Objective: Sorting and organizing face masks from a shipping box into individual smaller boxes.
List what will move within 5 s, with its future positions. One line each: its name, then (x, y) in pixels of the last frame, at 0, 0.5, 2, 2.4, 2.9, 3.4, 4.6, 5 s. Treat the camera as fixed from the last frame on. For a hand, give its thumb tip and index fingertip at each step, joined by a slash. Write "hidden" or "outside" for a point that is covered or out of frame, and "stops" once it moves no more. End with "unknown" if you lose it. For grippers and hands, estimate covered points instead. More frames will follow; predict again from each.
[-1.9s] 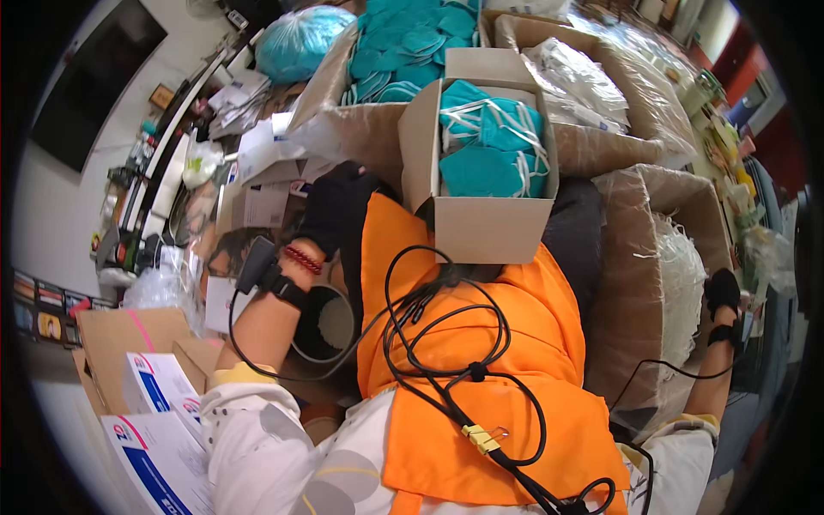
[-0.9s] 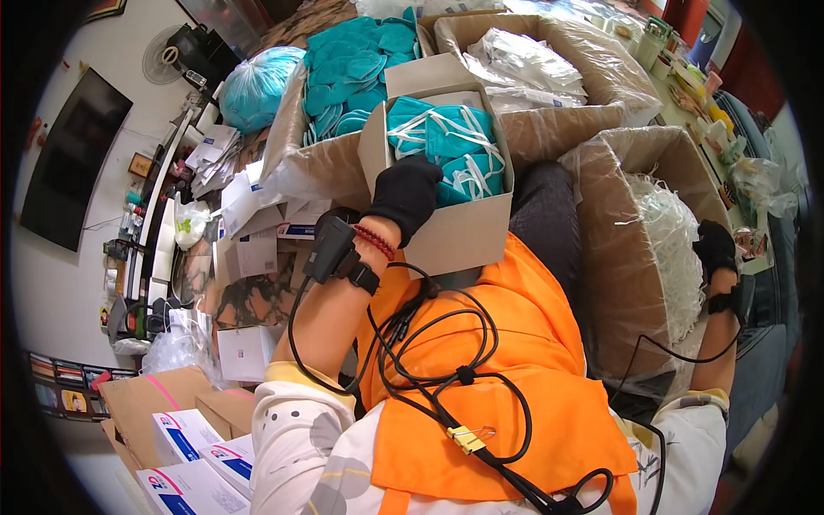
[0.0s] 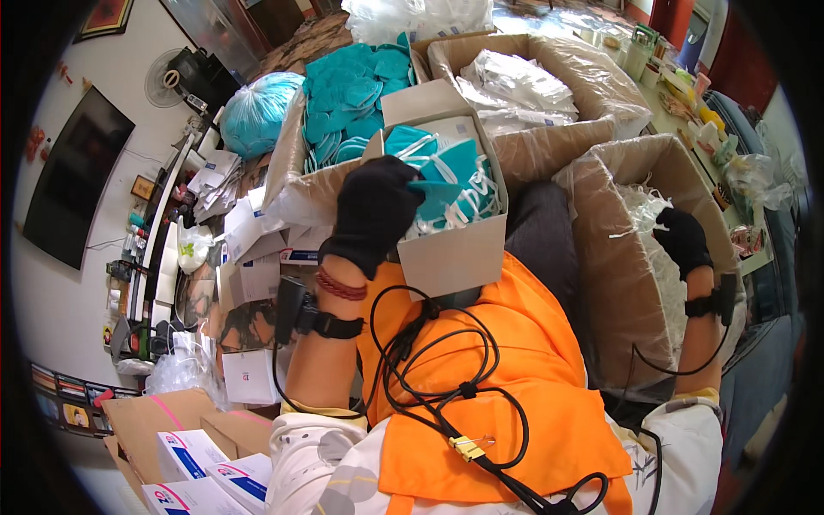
bunch of teal face masks: (444, 180) (451, 194) (483, 190) (501, 161) (496, 161) (505, 162) (538, 149) (508, 163)
bunch of white ear straps: hidden (472, 230) (447, 268) (475, 242) (474, 243) (468, 236) (511, 232) (492, 260)
left hand: (422, 195)/(420, 180) (411, 198)/(421, 191) (435, 195)/(438, 176) (460, 221)/(475, 201) (459, 223)/(473, 199) (472, 225)/(486, 232) (445, 235)/(452, 223) (485, 231)/(504, 238)
right hand: (657, 234)/(663, 221) (601, 179)/(596, 135) (480, 230)/(487, 179) (509, 180)/(507, 174) (513, 176)/(502, 176) (527, 163)/(516, 176) (526, 205)/(553, 157) (544, 181)/(522, 174)

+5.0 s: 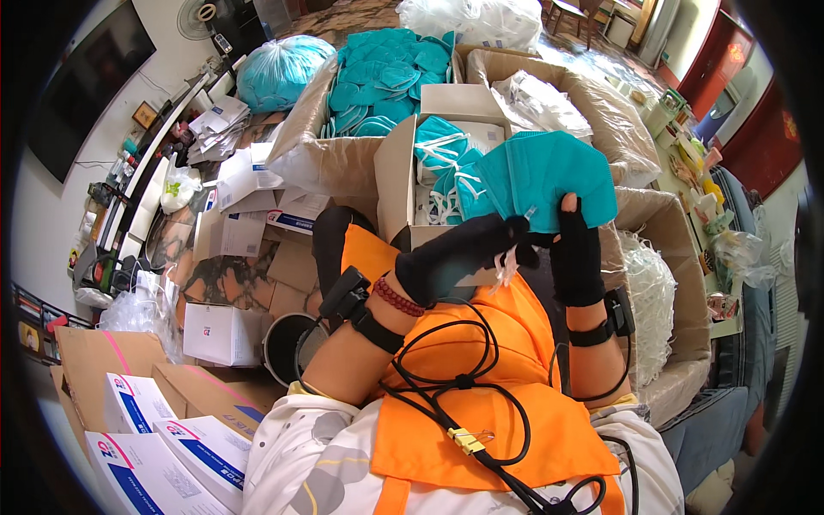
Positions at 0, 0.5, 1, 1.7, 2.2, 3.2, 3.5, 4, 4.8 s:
bunch of teal face masks: (543, 178) (534, 182) (517, 231) (478, 192) (505, 189) (524, 225) (537, 213) (522, 211) (535, 205)
bunch of white ear straps: (507, 261) (494, 266) (456, 284) (459, 276) (461, 270) (454, 257) (474, 230) (469, 276) (477, 272)
left hand: (513, 232)/(524, 244) (487, 220)/(501, 240) (458, 225)/(463, 233) (497, 217)/(475, 203) (459, 201)/(468, 199) (450, 225)/(457, 216) (499, 248)/(492, 232) (485, 258)/(491, 248) (484, 253)/(489, 228)
right hand: (571, 202)/(549, 191) (519, 212)/(527, 205) (477, 266)/(476, 252) (488, 250)/(504, 197) (508, 206)/(507, 218) (504, 249)/(506, 245) (518, 237)/(516, 236) (502, 243)/(503, 231) (524, 222)/(520, 227)

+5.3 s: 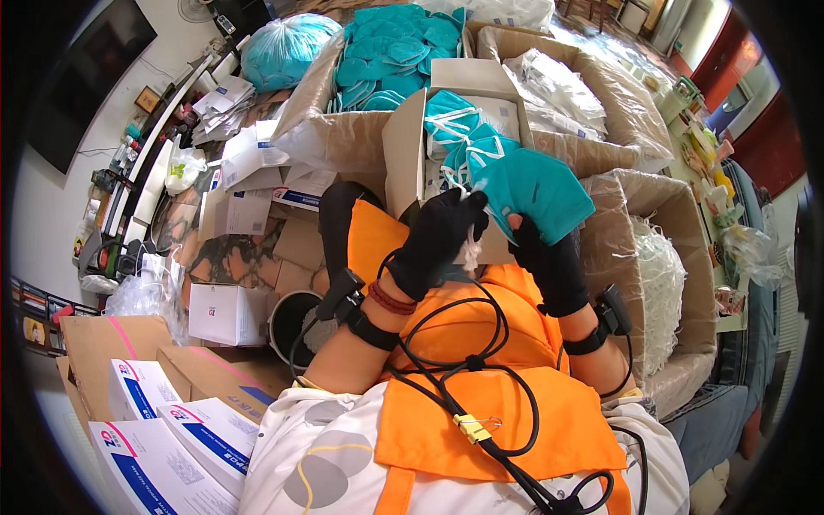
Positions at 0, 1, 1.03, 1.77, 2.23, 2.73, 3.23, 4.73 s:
bunch of teal face masks: (538, 192) (558, 201) (556, 203) (567, 189) (545, 188) (535, 270) (418, 37) (414, 74)
bunch of white ear straps: (469, 245) (491, 262) (490, 262) (505, 245) (486, 272) (337, 156) (423, 190) (504, 207)
left hand: (485, 220)/(484, 213) (490, 258)/(497, 247) (487, 254)/(494, 241) (501, 228)/(516, 213) (494, 241)/(504, 233) (316, 135)/(326, 144) (433, 174)/(440, 179) (446, 196)/(457, 173)
right hand: (512, 221)/(517, 219) (538, 223)/(532, 231) (532, 229)/(529, 234) (561, 216)/(541, 225) (524, 223)/(521, 223) (504, 287)/(498, 271) (440, 59)/(426, 68) (476, 221)/(481, 226)

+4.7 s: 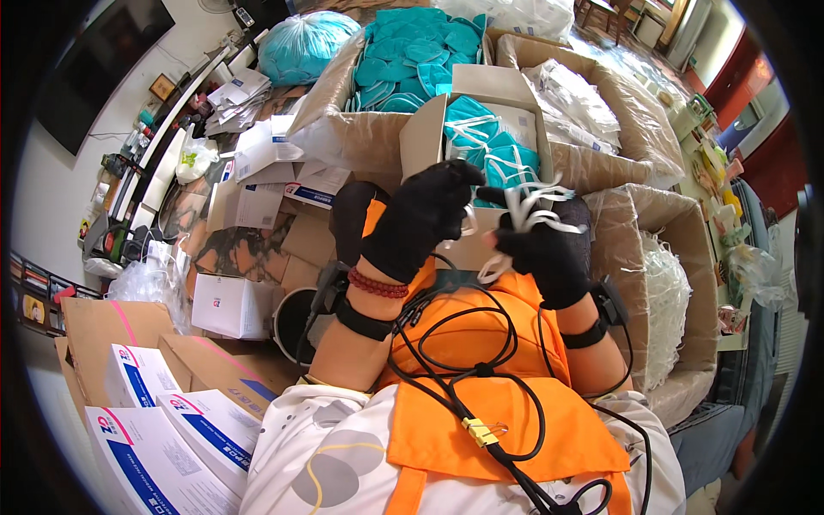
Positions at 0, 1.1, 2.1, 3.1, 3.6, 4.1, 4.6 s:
bunch of white ear straps: (521, 216) (535, 219) (545, 219) (562, 234) (662, 216) (548, 215) (547, 226)
left hand: (466, 202)/(477, 180) (515, 236)/(521, 230) (499, 249)/(509, 232) (529, 246)/(531, 253) (504, 249)/(514, 227) (519, 214)/(537, 234) (531, 274)/(539, 254)
right hand: (493, 228)/(497, 233) (540, 202)/(527, 212) (527, 224)/(532, 226) (572, 196)/(563, 208) (640, 202)/(641, 199) (549, 207)/(542, 200) (540, 217)/(534, 217)

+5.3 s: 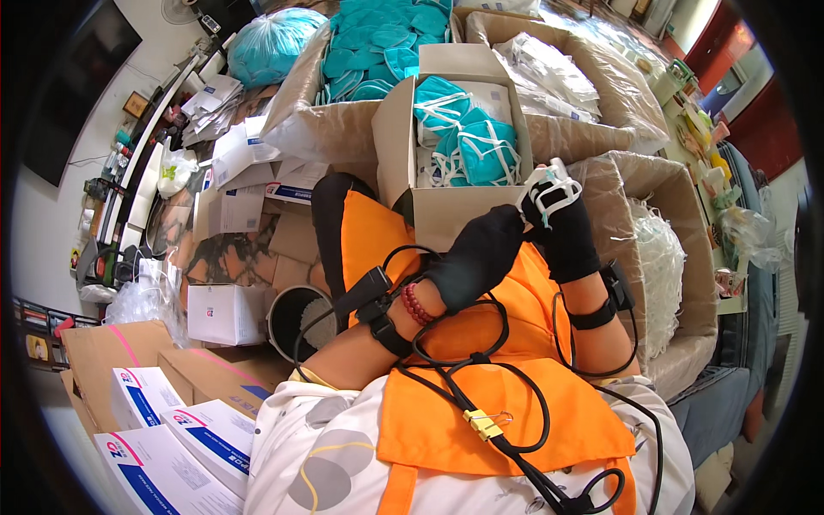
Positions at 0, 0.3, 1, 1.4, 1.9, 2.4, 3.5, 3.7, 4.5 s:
bunch of white ear straps: (548, 193) (549, 200) (534, 256) (579, 342) (581, 332) (568, 283) hidden hidden hidden
left hand: (525, 229)/(525, 217) (515, 248)/(519, 236) (506, 256)/(505, 258) (479, 330)/(472, 324) (460, 316)/(449, 320) (472, 337)/(476, 328) (324, 229)/(318, 229) (380, 169)/(373, 168) (444, 175)/(436, 169)
right hand: (522, 204)/(523, 180) (536, 203)/(529, 184) (512, 275)/(504, 262) (542, 344)/(542, 354) (538, 326)/(536, 340) (540, 302)/(533, 296) (681, 225)/(689, 221) (631, 173)/(629, 169) (505, 144)/(500, 132)

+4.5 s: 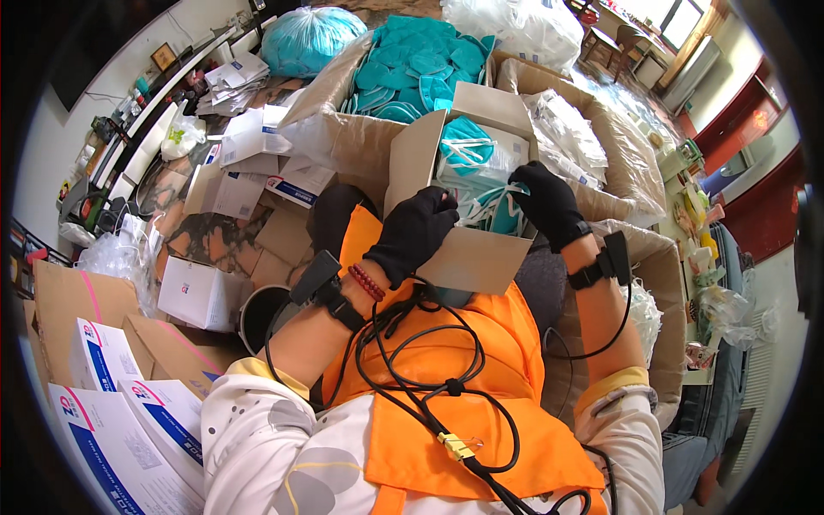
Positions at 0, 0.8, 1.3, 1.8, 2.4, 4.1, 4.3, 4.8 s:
bunch of teal face masks: (497, 209) (499, 201) (483, 144) (490, 164) (489, 180) (514, 171) (520, 171) (518, 178)
left hand: (456, 213)/(449, 205) (489, 194)/(482, 187) (450, 154)/(453, 151) (452, 165)/(443, 136) (463, 195)/(461, 162) (486, 208)/(494, 188) (481, 204)/(498, 183) (481, 210)/(501, 196)
right hand: (517, 195)/(515, 183) (512, 213)/(517, 180) (523, 202)/(526, 186) (502, 196)/(510, 180) (528, 165)/(522, 176) (524, 194)/(521, 182) (545, 185)/(527, 176) (555, 190)/(536, 184)

